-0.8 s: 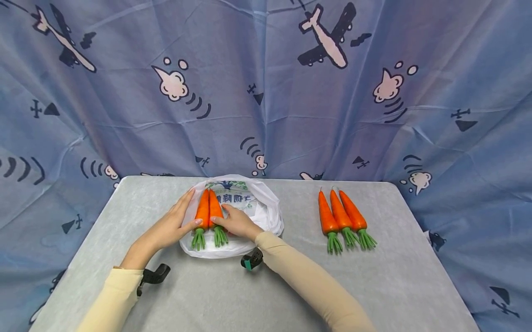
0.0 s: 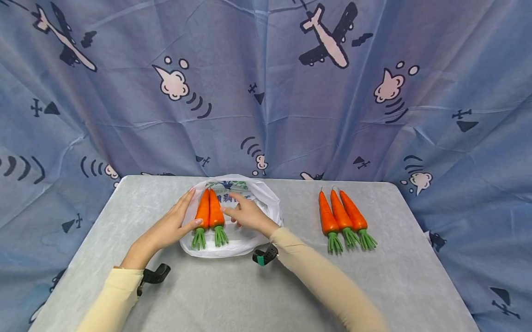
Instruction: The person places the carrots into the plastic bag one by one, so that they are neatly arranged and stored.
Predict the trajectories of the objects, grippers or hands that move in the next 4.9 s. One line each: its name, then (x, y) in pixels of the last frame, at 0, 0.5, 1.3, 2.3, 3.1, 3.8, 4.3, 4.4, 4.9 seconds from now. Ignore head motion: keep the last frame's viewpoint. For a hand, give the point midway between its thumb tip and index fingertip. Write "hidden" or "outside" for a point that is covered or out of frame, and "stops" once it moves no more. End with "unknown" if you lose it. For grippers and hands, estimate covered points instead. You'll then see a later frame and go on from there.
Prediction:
right hand: (235, 200) (247, 197) (276, 193) (304, 198) (318, 200) (331, 199) (338, 203) (338, 205) (336, 209)

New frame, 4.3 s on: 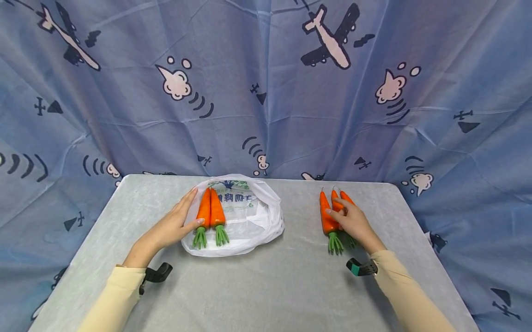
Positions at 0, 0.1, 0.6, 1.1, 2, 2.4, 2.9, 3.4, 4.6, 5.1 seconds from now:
orange carrot with green top: (327, 219) (327, 219) (327, 219) (327, 218) (323, 218) (320, 217) (318, 217) (315, 217) (312, 215) (310, 214)
right hand: (339, 203) (339, 205) (337, 209) (334, 209) (329, 214) (327, 215) (325, 214) (321, 214) (320, 211) (317, 210)

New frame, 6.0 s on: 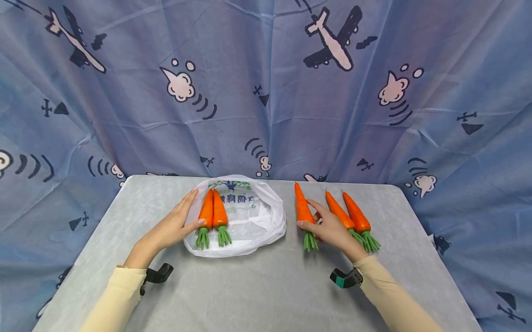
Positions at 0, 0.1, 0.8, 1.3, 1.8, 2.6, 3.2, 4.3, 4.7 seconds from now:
orange carrot with green top: (304, 214) (303, 214) (293, 213) (284, 214) (274, 215) (258, 214) (245, 216) (236, 215) (235, 214)
right hand: (310, 211) (309, 211) (299, 211) (290, 212) (279, 212) (264, 211) (251, 214) (241, 210) (242, 208)

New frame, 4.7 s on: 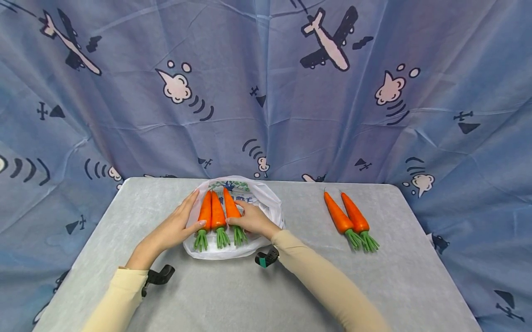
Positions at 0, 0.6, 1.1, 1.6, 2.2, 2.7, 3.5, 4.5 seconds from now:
right hand: (240, 209) (239, 211) (238, 212) (238, 212) (239, 212) (240, 211) (244, 204) (271, 193)

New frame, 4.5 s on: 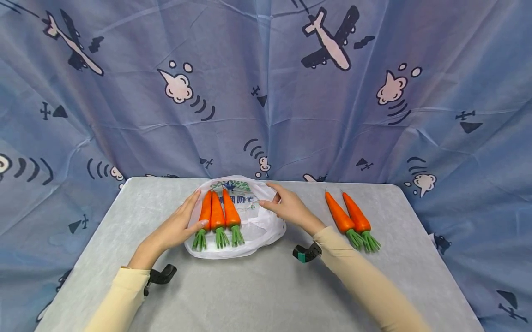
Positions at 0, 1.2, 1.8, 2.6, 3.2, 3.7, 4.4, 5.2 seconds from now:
orange carrot with green top: (342, 219) (342, 219) (342, 219) (335, 218) (333, 218) (330, 218) (323, 221) (320, 221)
right hand: (272, 192) (335, 201) (347, 203) (346, 211) (340, 214) (339, 215) (334, 215) (330, 216)

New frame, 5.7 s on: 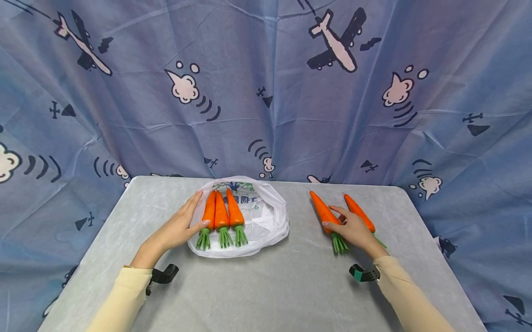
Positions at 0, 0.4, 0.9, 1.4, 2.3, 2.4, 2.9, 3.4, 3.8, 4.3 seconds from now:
orange carrot with green top: (327, 219) (320, 216) (309, 216) (297, 215) (274, 216) (272, 215) (262, 212) (255, 209) (251, 208) (249, 207)
right hand: (334, 214) (326, 212) (313, 212) (301, 213) (279, 213) (277, 213) (267, 209) (260, 205) (256, 204) (255, 204)

